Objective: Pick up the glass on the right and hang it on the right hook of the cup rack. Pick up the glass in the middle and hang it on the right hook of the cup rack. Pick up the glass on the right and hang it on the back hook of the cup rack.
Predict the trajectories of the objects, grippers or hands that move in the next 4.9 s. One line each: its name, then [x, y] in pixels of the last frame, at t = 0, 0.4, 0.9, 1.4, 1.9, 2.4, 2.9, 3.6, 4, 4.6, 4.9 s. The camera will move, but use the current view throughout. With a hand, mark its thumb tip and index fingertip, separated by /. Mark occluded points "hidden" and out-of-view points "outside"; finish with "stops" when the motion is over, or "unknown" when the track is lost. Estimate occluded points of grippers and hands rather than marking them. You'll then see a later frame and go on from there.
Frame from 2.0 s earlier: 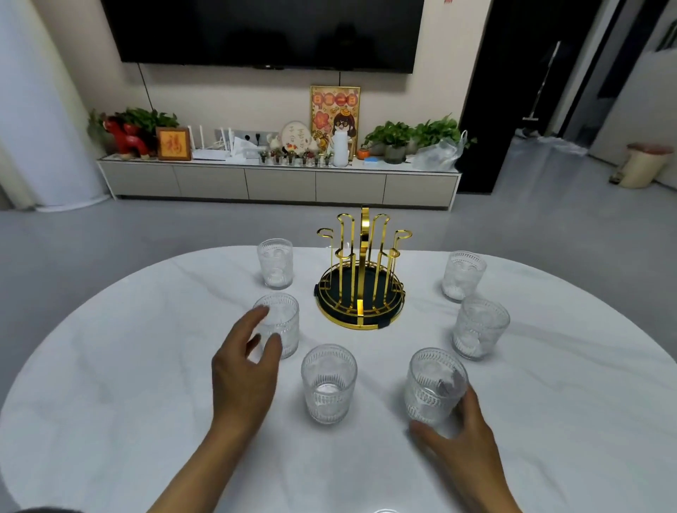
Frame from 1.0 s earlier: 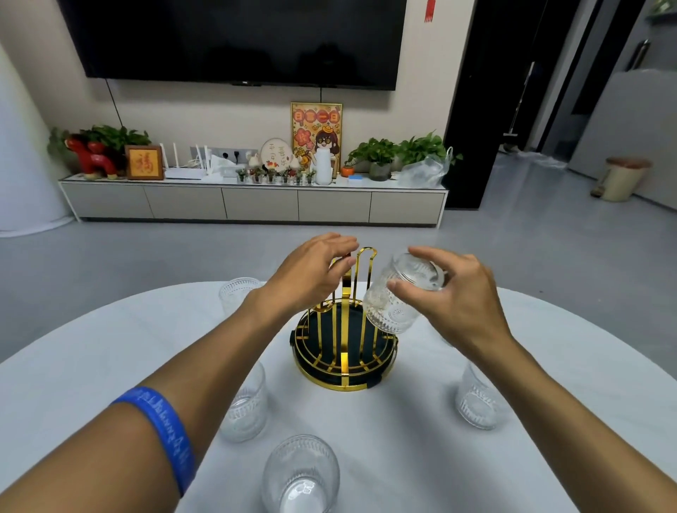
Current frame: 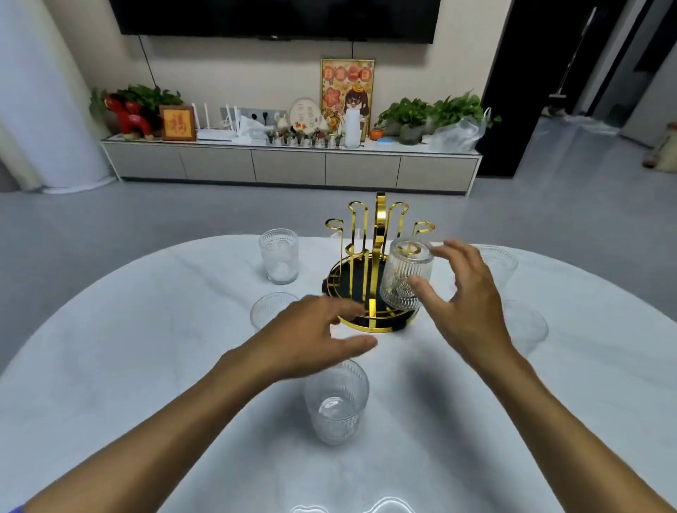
ribbed clear glass: [336, 401] [352, 377] [475, 218] [444, 212] [429, 241] stops
ribbed clear glass: [521, 330] [521, 330] [521, 330] [521, 330] [521, 330] [521, 330] [501, 346] [433, 224] [434, 152] [403, 200] [397, 211]
left hand: [374, 353]/[367, 312] [382, 398]/[375, 329] [400, 196]/[395, 174] [391, 198]/[387, 186] [388, 197]/[386, 186] [389, 201]/[385, 181] [388, 266]/[387, 237] [459, 223]/[422, 171] [391, 209]/[388, 191] [389, 220]/[385, 193] [389, 220]/[385, 193]
right hand: [411, 289]/[427, 264] [396, 356]/[380, 385] [492, 193]/[492, 200] [436, 210]/[459, 182] [418, 253]/[432, 214] [435, 259]/[455, 220] [490, 358]/[501, 310] [412, 243]/[416, 166] [407, 143]/[435, 105] [387, 200]/[406, 175] [384, 220]/[399, 194]

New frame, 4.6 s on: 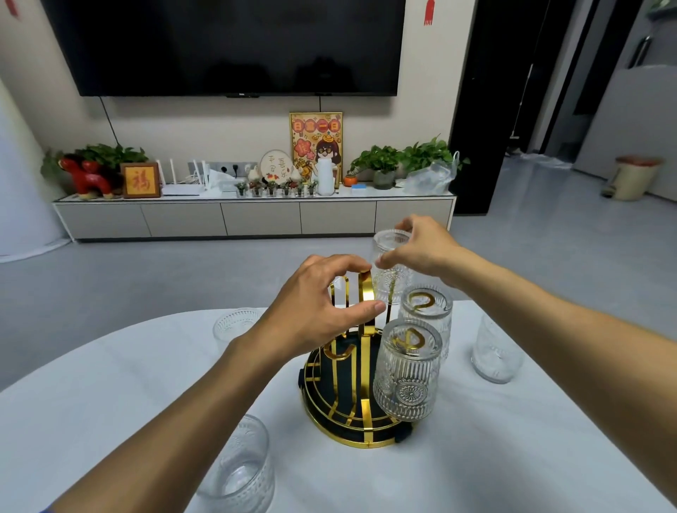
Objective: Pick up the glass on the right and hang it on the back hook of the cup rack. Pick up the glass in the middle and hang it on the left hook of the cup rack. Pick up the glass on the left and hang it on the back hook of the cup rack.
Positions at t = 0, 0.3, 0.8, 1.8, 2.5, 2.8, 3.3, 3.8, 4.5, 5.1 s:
ribbed clear glass: [391, 264] [385, 277] [388, 285] stops
ribbed clear glass: [237, 469] [237, 469] [237, 469] [237, 469] [236, 437] [286, 355] [338, 374] [338, 388] [338, 383] [338, 383]
ribbed clear glass: [237, 328] [237, 328] [237, 328] [237, 328] [237, 328] [237, 328] [237, 328] [237, 328] [235, 339] [193, 335]
left hand: [381, 304]/[370, 264] [381, 303]/[370, 264] [381, 303]/[370, 264] [173, 421]/[190, 404] [203, 402]/[237, 386] [315, 347]/[277, 296] [373, 383]/[347, 334] [371, 400]/[347, 342] [140, 387]/[173, 389] [158, 333]/[196, 332]
right hand: [372, 266]/[392, 232] [371, 290]/[385, 255] [381, 310]/[397, 249] [233, 489]/[258, 398] [232, 474]/[275, 361] [362, 298]/[357, 274] [386, 307]/[361, 279] [381, 315]/[360, 269] [235, 374]/[231, 334] [193, 366]/[194, 357]

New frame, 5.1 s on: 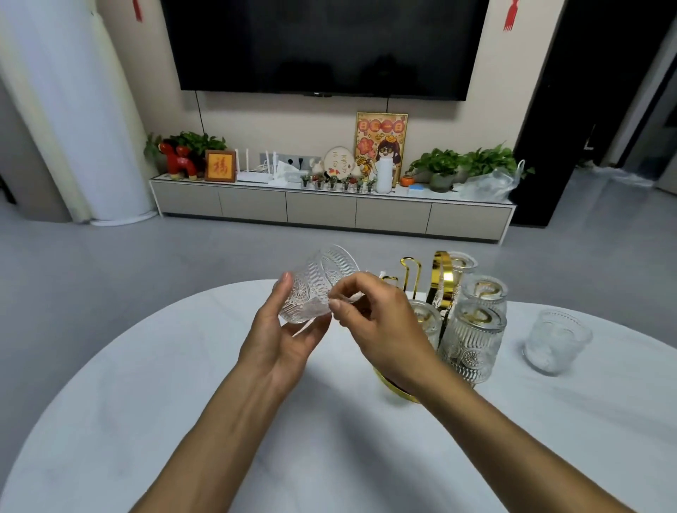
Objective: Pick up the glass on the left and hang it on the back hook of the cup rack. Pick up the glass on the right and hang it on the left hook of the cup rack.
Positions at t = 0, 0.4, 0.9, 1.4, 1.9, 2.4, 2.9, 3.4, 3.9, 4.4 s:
ribbed clear glass: [318, 285] [377, 256] [386, 285] [387, 296] [397, 294] stops
ribbed clear glass: [555, 342] [555, 342] [555, 342] [555, 342] [555, 342] [567, 352] [550, 270] [419, 236] [405, 239] [409, 276]
left hand: [300, 278]/[313, 285] [387, 251]/[361, 221] [400, 294]/[394, 255] [400, 311]/[397, 272] [422, 291]/[425, 250] [420, 273]/[415, 240] [493, 257]/[478, 255] [428, 228]/[381, 209] [426, 243]/[405, 210] [421, 275]/[408, 243]
right hand: [331, 300]/[331, 295] [434, 272]/[442, 253] [438, 276]/[444, 262] [439, 276]/[442, 256] [549, 345]/[563, 315] [570, 351]/[578, 363] [564, 282]/[573, 295] [483, 254]/[478, 234] [443, 273]/[438, 248] [445, 273]/[439, 249]

